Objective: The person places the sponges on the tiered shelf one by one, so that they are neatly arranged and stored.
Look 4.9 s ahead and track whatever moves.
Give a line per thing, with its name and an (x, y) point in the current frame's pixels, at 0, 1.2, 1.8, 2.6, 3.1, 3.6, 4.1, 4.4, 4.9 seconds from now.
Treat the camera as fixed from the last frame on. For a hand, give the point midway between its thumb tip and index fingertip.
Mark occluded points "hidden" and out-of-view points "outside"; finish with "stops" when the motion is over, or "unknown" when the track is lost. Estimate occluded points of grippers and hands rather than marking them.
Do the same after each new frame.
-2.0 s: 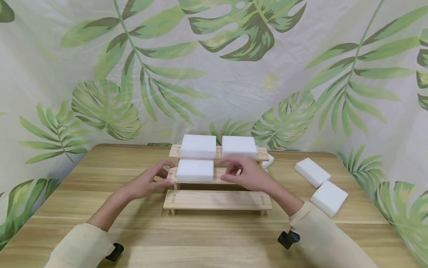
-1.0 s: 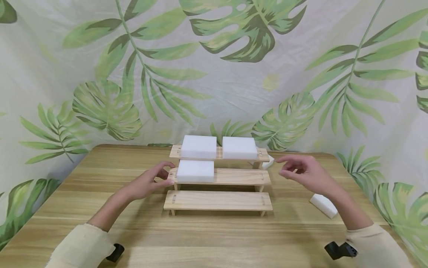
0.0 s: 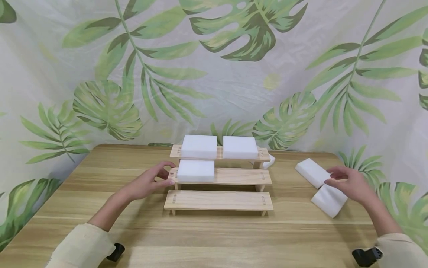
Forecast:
white rectangular sponge: (330, 199) (310, 195) (295, 192) (296, 185) (295, 178) (292, 174) (282, 174) (275, 176) (263, 177)
right hand: (316, 176) (311, 191) (297, 194) (298, 189) (298, 182) (294, 178) (285, 177) (278, 178) (267, 179)

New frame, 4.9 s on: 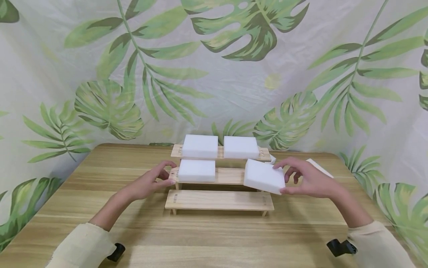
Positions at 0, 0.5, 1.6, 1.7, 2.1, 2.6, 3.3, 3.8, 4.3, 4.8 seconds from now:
white rectangular sponge: (264, 176) (255, 177) (245, 175) (244, 176) (242, 176) (241, 175) (241, 176) (241, 174) stops
right hand: (268, 179) (259, 179) (249, 177) (247, 177) (246, 178) (245, 177) (246, 179) (246, 177) (245, 175) (245, 173)

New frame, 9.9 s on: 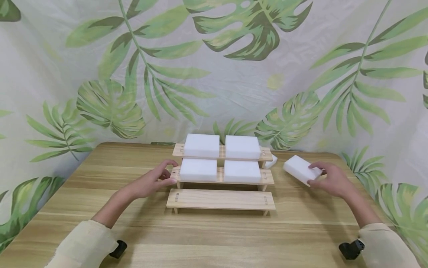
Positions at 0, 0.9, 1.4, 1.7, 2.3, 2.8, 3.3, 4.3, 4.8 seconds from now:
white rectangular sponge: (302, 170) (295, 174) (295, 173) (298, 175) (300, 179) (293, 184) (279, 190) (248, 195) (237, 197)
right hand: (299, 176) (293, 176) (295, 176) (299, 177) (302, 182) (295, 186) (282, 191) (251, 197) (240, 199)

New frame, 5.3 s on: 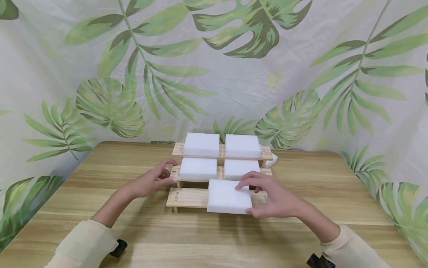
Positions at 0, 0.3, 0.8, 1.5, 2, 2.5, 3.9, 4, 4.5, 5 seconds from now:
white rectangular sponge: (229, 197) (222, 197) (211, 199) (202, 201) (199, 201) (199, 201) (196, 196) stops
right hand: (233, 199) (225, 199) (216, 200) (209, 204) (206, 204) (205, 204) (202, 197) stops

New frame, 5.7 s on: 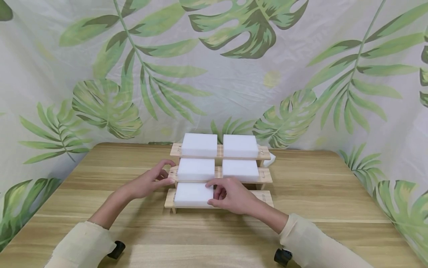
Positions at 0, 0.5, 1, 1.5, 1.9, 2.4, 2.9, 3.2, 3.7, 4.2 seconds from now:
right hand: (199, 194) (199, 195) (202, 193) (215, 190) (233, 180) (259, 165) (270, 160) (266, 160) (260, 157) (260, 158)

